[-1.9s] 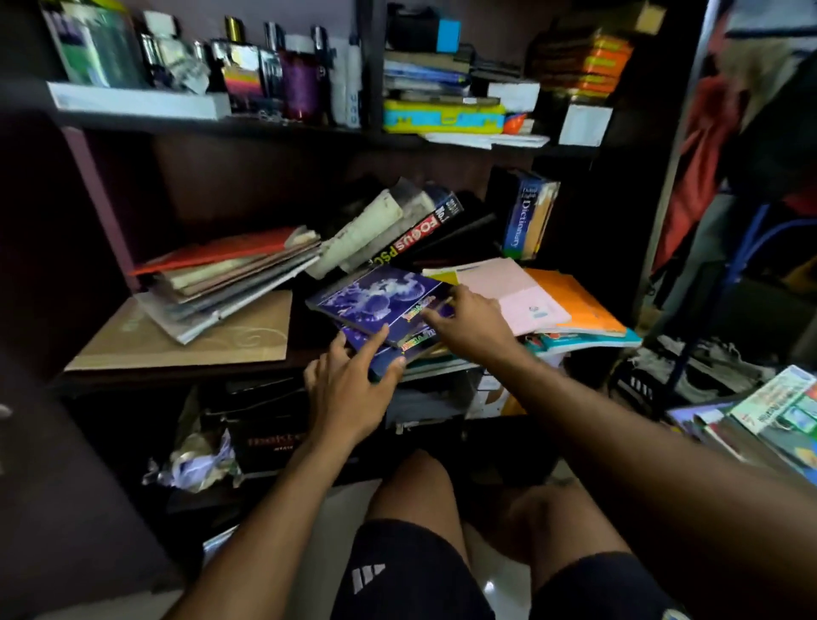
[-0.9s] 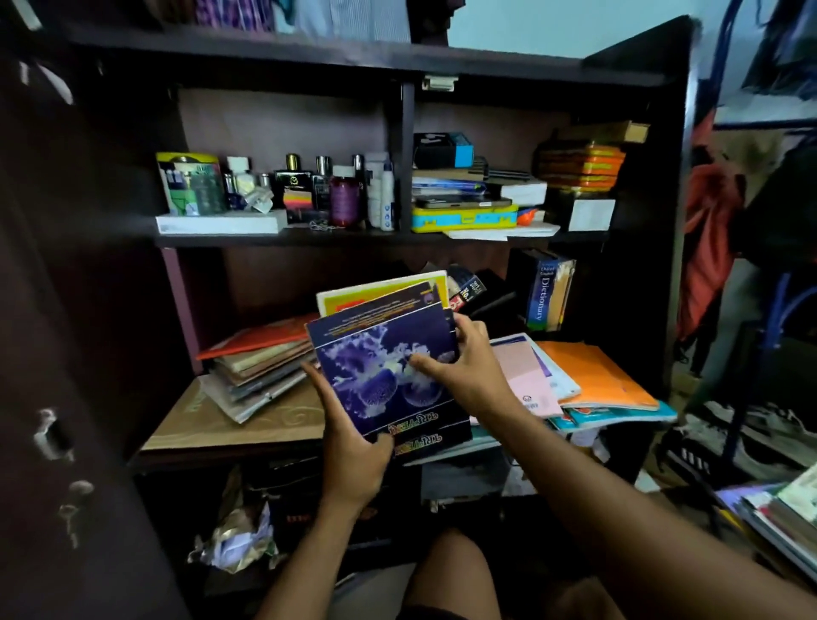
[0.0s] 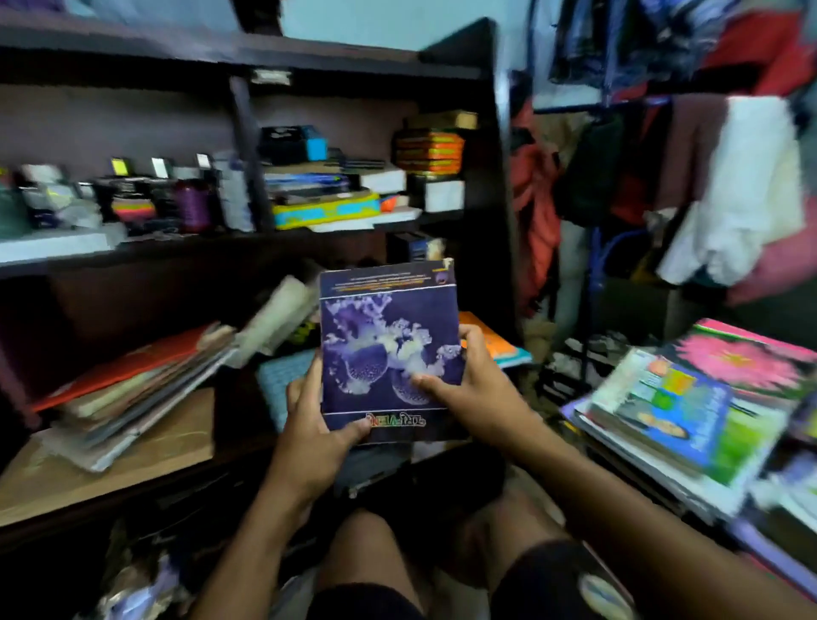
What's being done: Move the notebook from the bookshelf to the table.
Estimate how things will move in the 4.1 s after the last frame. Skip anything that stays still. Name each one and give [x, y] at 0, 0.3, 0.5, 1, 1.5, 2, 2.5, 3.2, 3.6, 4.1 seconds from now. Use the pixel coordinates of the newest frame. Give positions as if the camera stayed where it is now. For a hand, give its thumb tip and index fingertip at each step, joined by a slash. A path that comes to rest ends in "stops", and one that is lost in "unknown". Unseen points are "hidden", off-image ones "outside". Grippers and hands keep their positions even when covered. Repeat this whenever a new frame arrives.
stack of notebooks with purple flower cover: [389, 352] [636, 385] [686, 392] [663, 392] stops
large plain white book: [274, 317] [274, 317] [274, 317] [274, 317] [274, 317] [288, 301] [289, 295] [339, 322] [325, 323] [335, 255]
thick white book with scribbled page: [309, 301] [309, 301] [309, 301] [309, 301] [309, 301] [314, 282] [312, 283] [390, 314] [366, 323] hidden
blue Focus PSC book: [334, 299] [334, 299] [334, 299] [334, 299] [334, 299] [328, 295] [316, 299] [389, 340] [377, 350] hidden
left hand: [378, 422]/[329, 349] [599, 426]/[610, 386] [648, 407]/[652, 382] [507, 337]/[506, 319] [301, 354]/[254, 305] [291, 339]/[261, 292] [296, 345]/[262, 291] [332, 382]/[335, 315] [310, 361]/[305, 304] [335, 255]/[259, 201]
right hand: [416, 380]/[437, 343] [677, 398]/[684, 412] [713, 405]/[724, 424] [497, 352]/[511, 326] [321, 317]/[339, 310] [306, 302]/[323, 296] [320, 261]/[321, 275] [409, 307]/[401, 314] [372, 348]/[391, 322] [372, 269]/[405, 268]

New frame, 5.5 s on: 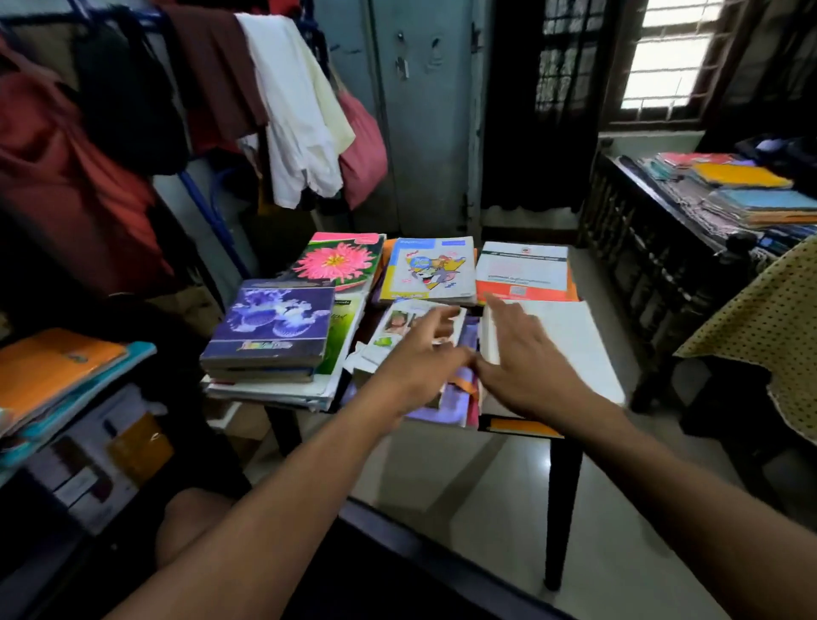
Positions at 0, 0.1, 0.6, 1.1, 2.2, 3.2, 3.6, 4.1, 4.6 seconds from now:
thick white book with scribbled page: hidden outside outside outside [518, 242] hidden hidden hidden [525, 258]
blue Focus PSC book: hidden hidden outside outside outside outside outside outside [293, 252]
left hand: [472, 342]/[467, 308] [407, 336]/[409, 305] outside outside [460, 316]/[443, 288] outside outside outside [249, 274]/[276, 297]
right hand: [462, 349]/[487, 296] [380, 360]/[383, 307] outside outside [532, 247]/[537, 254] outside outside outside [319, 246]/[310, 252]

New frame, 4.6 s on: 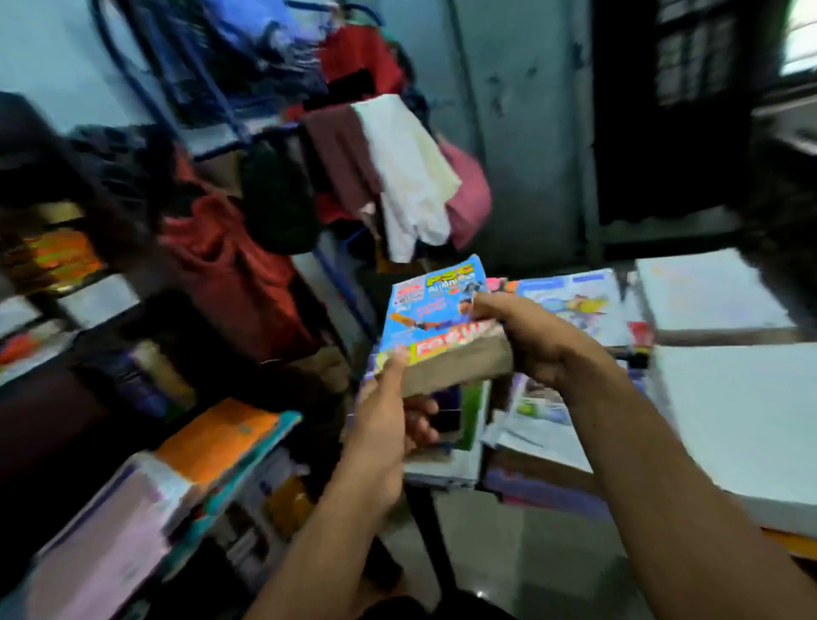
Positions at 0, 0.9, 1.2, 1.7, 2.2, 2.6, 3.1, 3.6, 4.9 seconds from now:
blue Focus PSC book: [437, 322] [570, 295] stops
black diary with clasp: hidden hidden hidden [69, 492] [69, 492] [69, 492] [65, 487] [62, 484] outside
stack of notebooks with pink cover: [102, 550] [102, 550] [102, 550] [109, 555] [131, 517] [131, 531] [151, 537] stops
left hand: [398, 351]/[425, 372] [544, 298]/[544, 294] [375, 389]/[364, 349] [128, 610]/[103, 568] [161, 554]/[110, 525] [61, 548]/[38, 524] [71, 554]/[65, 510] [60, 551]/[50, 518] [2, 563]/outside
right hand: [465, 314]/[452, 319] [538, 291]/[562, 268] [352, 380]/[361, 361] [160, 528]/[173, 470] [146, 537]/[172, 467] [88, 529]/[103, 480] [97, 480]/[109, 452] [92, 496]/[68, 456] [43, 473]/[51, 467]

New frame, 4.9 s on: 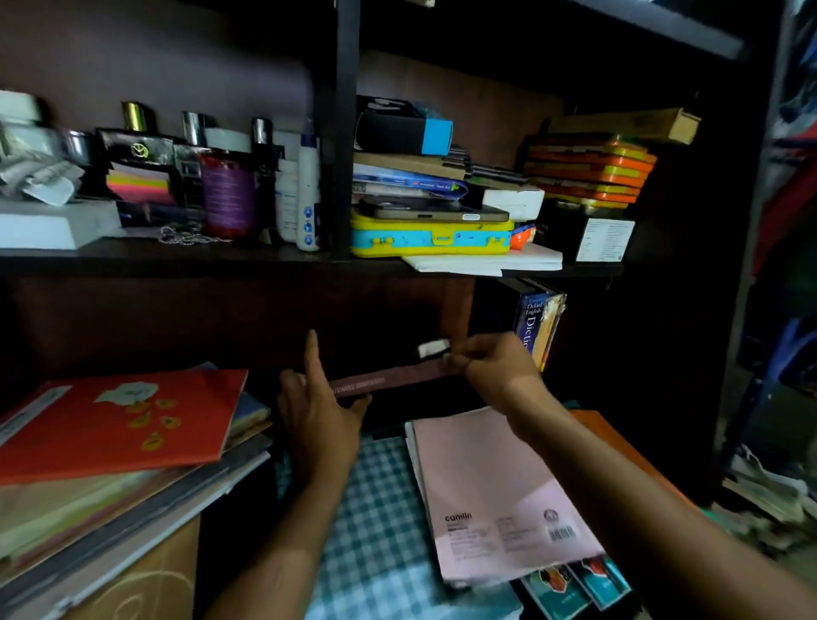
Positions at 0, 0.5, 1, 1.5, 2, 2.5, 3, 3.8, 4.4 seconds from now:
black diary with clasp: [389, 352] [394, 415] [414, 457] [432, 469] outside outside outside outside outside
maroon organizer diary: [389, 378] [399, 460] [461, 516] [482, 511] stops
left hand: [368, 403]/[313, 338] [326, 476]/[343, 403] [400, 578]/[391, 458] [417, 542]/[397, 462] outside outside outside outside outside
right hand: [445, 358]/[449, 356] [446, 475]/[450, 432] [496, 577]/[505, 493] [507, 561]/[520, 446] outside outside outside outside outside

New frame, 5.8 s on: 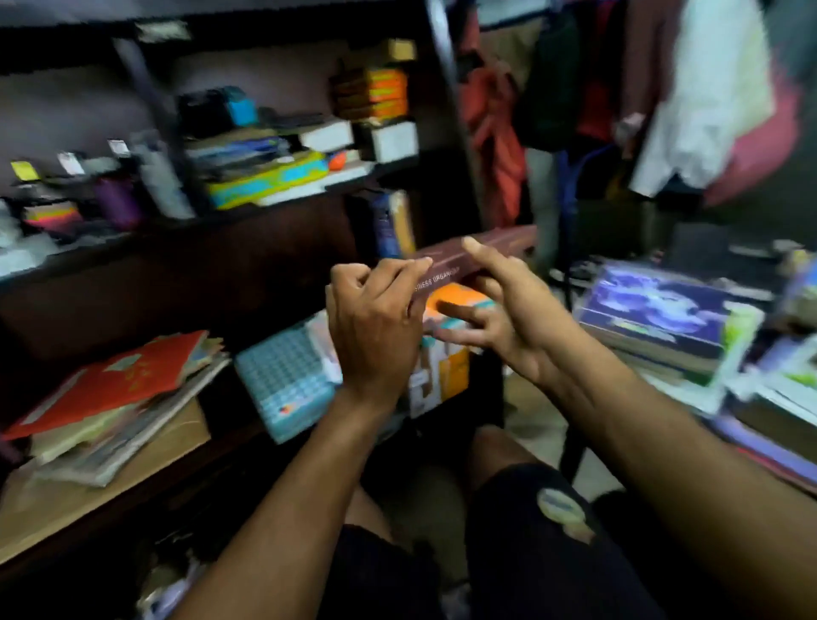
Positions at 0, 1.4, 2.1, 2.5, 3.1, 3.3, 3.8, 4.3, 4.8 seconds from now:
maroon organizer diary: [462, 260] outside hidden hidden hidden hidden hidden hidden hidden
teal checkered notebooks: [287, 377] [287, 377] [287, 377] [287, 377] [287, 377] [287, 377] [287, 365] [277, 345] [307, 269]
left hand: [423, 285]/[419, 261] [798, 444]/outside [347, 379]/[314, 355] [332, 413]/[311, 378] [304, 379]/[288, 368] [304, 385]/[283, 368] [291, 360]/[261, 350] [270, 351]/[257, 334] [282, 287]/[264, 267]
right hand: [462, 249]/[473, 258] outside [401, 370]/[405, 341] [382, 373]/[381, 345] [372, 365]/[375, 341] [370, 363]/[374, 339] [366, 360]/[374, 337] [365, 361]/[371, 337] [392, 235]/[363, 259]

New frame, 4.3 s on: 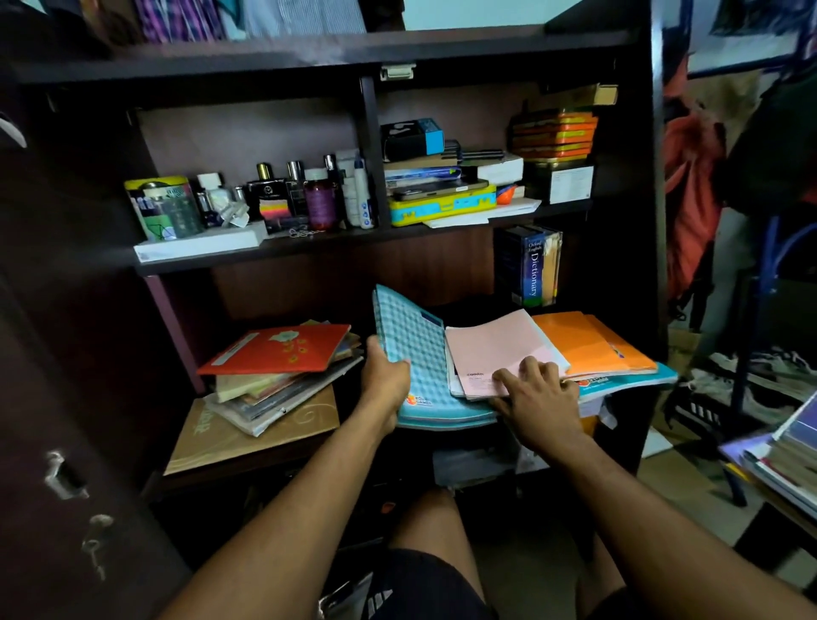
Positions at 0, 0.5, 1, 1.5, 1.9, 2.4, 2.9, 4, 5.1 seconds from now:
teal checkered notebooks: [419, 360] [479, 301] [715, 351] outside outside outside outside stops
stack of notebooks with pink cover: [504, 352] [504, 352] [504, 352] [504, 352] [504, 352] [504, 352] [504, 352] [497, 358] [676, 319]
left hand: [401, 361]/[394, 343] [438, 307]/[424, 284] [673, 354]/[614, 279] outside outside outside outside [479, 353]/[458, 351] [684, 337]/[628, 293]
right hand: [489, 397]/[498, 374] [561, 279]/[520, 296] [784, 368]/[789, 344] outside outside outside outside [520, 353]/[546, 353] [752, 332]/[786, 308]

